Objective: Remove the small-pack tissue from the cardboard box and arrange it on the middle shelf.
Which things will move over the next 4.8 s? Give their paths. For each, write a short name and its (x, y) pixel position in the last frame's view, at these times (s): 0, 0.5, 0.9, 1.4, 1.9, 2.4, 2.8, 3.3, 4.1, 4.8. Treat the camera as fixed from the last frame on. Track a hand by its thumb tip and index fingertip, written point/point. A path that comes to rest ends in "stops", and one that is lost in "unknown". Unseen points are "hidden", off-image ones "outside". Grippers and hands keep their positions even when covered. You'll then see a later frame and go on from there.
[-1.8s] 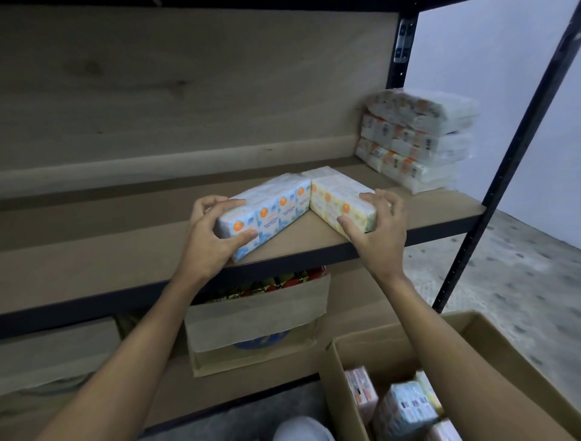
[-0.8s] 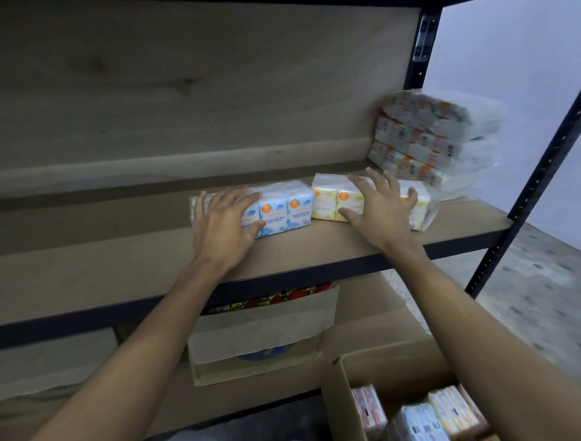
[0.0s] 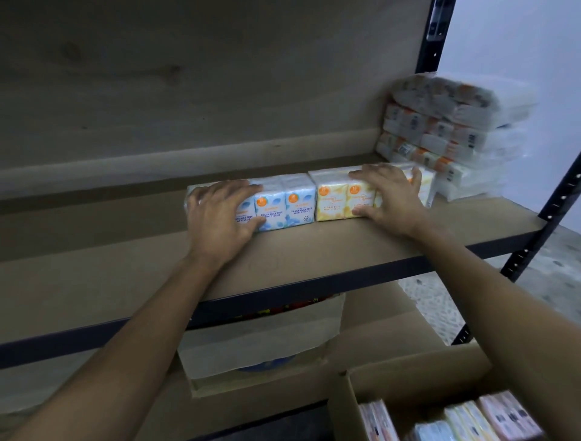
blue tissue multipack: (253, 205) (260, 192) (264, 176) (265, 165) stops
yellow tissue multipack: (372, 192) (366, 178) (360, 166) (354, 159) (351, 154) stops
left hand: (264, 217)/(256, 185) (270, 203)/(264, 175) (274, 186)/(270, 160) (273, 174)/(270, 150) (273, 167)/(268, 145) (274, 169)/(270, 143) (273, 172)/(269, 142) (301, 206)/(292, 180) (459, 399)/(445, 344) (421, 436)/(397, 398)
right hand: (354, 208)/(354, 171) (352, 193)/(349, 158) (348, 179)/(345, 148) (342, 167)/(339, 138) (338, 164)/(337, 136) (337, 162)/(336, 134) (339, 166)/(339, 136) (342, 202)/(342, 184) (461, 366)/(460, 329) (428, 440)/(432, 410)

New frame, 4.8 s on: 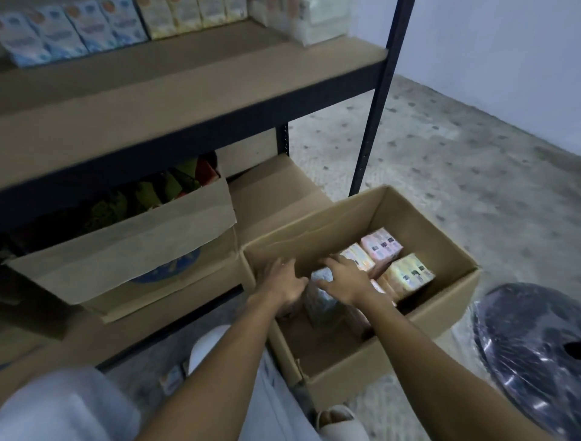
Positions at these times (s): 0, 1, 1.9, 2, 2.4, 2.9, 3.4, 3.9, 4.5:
pink tissue multipack: (289, 305) (291, 281) (289, 269) (288, 267) (279, 251) (169, 144) outside outside outside
blue tissue multipack: (321, 296) (321, 283) (329, 276) (334, 270) (363, 239) (434, 125) outside (215, 27) (200, 45)
left hand: (307, 277)/(291, 257) (310, 288)/(295, 269) (297, 269)/(300, 245) (296, 265)/(300, 238) (287, 241)/(287, 203) (219, 147)/(203, 67) outside outside outside
right hand: (315, 278)/(320, 257) (309, 293)/(316, 268) (328, 276)/(334, 247) (334, 269)/(340, 238) (366, 235)/(381, 197) (437, 119)/(491, 48) outside (266, 40)/outside (254, 79)/(253, 24)

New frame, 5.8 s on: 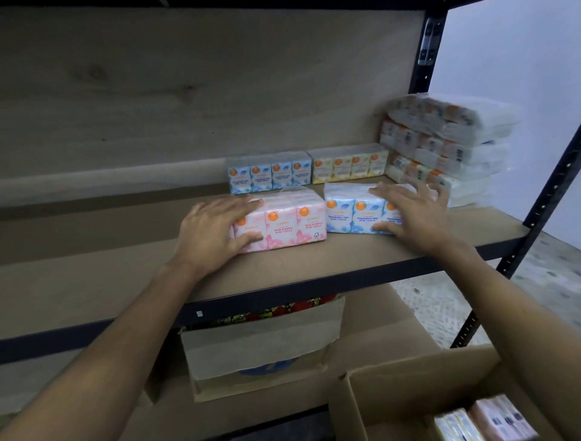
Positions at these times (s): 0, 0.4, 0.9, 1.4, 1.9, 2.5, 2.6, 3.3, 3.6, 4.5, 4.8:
pink tissue multipack: (271, 221) (271, 207) (274, 194) (279, 188) (279, 186) (279, 186) (279, 186) (273, 185) stops
blue tissue multipack: (379, 208) (373, 196) (366, 184) (366, 178) (362, 176) stops
left hand: (261, 233)/(256, 199) (263, 216)/(259, 185) (270, 202)/(266, 175) (276, 195)/(274, 171) (275, 195)/(273, 168) (276, 195)/(273, 166) (275, 194)/(273, 165) (290, 198)/(284, 171) (330, 227)/(319, 199) (476, 430)/(455, 378) (470, 440)/(450, 398)
right hand: (374, 222)/(375, 184) (367, 209)/(362, 173) (362, 197)/(356, 165) (363, 192)/(357, 161) (358, 188)/(352, 159) (359, 186)/(353, 155) (359, 185)/(353, 153) (355, 207)/(358, 175) (365, 233)/(372, 211) outside/(507, 412) outside/(508, 435)

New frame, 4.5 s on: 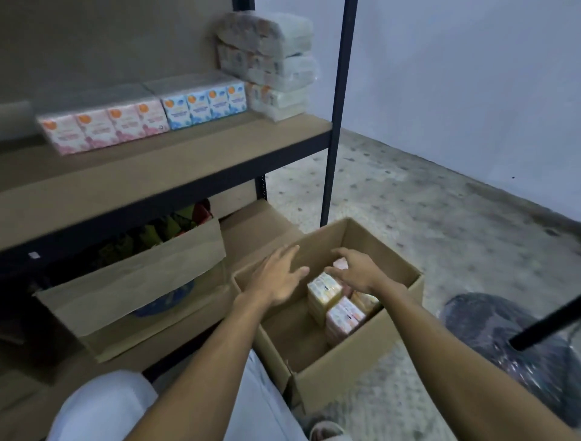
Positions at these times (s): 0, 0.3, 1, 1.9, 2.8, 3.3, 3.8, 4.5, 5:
pink tissue multipack: (344, 321) (344, 321) (349, 311) (346, 317) (321, 302) (302, 269) (222, 157) (30, 130) (42, 152)
yellow tissue multipack: (366, 301) (366, 301) (365, 299) (366, 308) (359, 298) (363, 258) (367, 143) (232, 117) (200, 131)
left hand: (308, 265)/(297, 241) (315, 279)/(305, 261) (354, 309)/(337, 297) (358, 315)/(346, 308) (329, 302)/(323, 287) (299, 270)/(304, 247) (194, 181)/(205, 126) outside (9, 196)/(13, 159)
right hand: (325, 269)/(334, 252) (335, 282)/(343, 270) (354, 285)/(362, 269) (370, 295)/(365, 287) (355, 291)/(353, 281) (367, 250)/(363, 237) (393, 123)/(393, 104) (260, 98)/(263, 85) (228, 133)/(226, 117)

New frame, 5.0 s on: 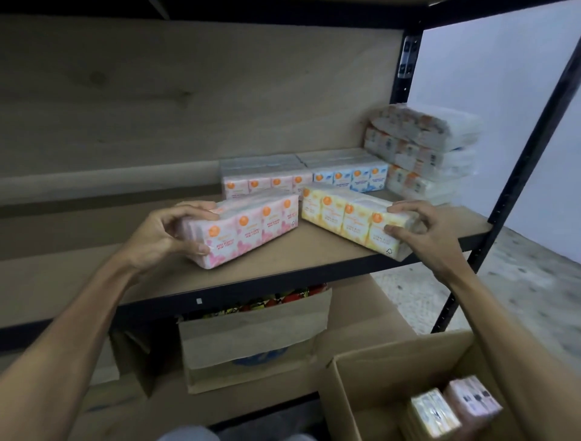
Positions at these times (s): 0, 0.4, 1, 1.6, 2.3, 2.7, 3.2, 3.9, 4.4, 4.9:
pink tissue multipack: (243, 227) (246, 228) (245, 222) (246, 218) (258, 213) (272, 206) (272, 203) (272, 201) (272, 200) (270, 197)
yellow tissue multipack: (357, 219) (351, 219) (356, 213) (360, 208) (364, 202) (367, 195) (365, 190) stops
left hand: (209, 256)/(217, 224) (216, 257)/(225, 223) (251, 227)/(249, 199) (240, 225)/(249, 191) (263, 215)/(264, 190) (277, 206)/(280, 183) (280, 204)/(281, 182) (282, 203)/(282, 181) (283, 202)/(283, 177) (310, 219)/(310, 198)
right hand: (385, 226)/(389, 212) (371, 233)/(375, 215) (337, 222)/(344, 191) (369, 217)/(355, 186) (346, 216)/(353, 181) (351, 210)/(357, 178) (346, 204)/(353, 173) (348, 203)/(355, 171) (351, 201)/(358, 169) (357, 219)/(357, 200)

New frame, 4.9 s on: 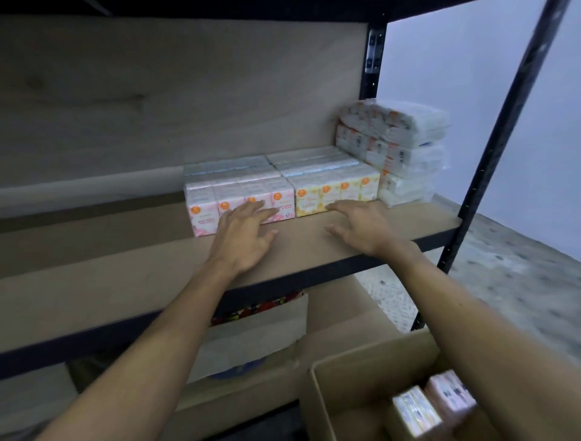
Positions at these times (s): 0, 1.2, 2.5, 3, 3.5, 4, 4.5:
yellow tissue multipack: (414, 414) (414, 414) (401, 427) (390, 413) (390, 373) (370, 316) (249, 256)
pink tissue multipack: (451, 396) (451, 396) (445, 408) (451, 412) (491, 378) (580, 295) (403, 232)
left hand: (275, 226)/(275, 203) (432, 405)/(418, 373) (420, 427)/(400, 403) (409, 418)/(393, 388) (399, 392)/(388, 358) (365, 357)/(365, 307) (206, 297)/(209, 236)
right hand: (326, 223)/(327, 202) (451, 406)/(451, 384) (438, 411)/(447, 388) (449, 412)/(456, 383) (494, 382)/(509, 341) outside (438, 242)/(462, 206)

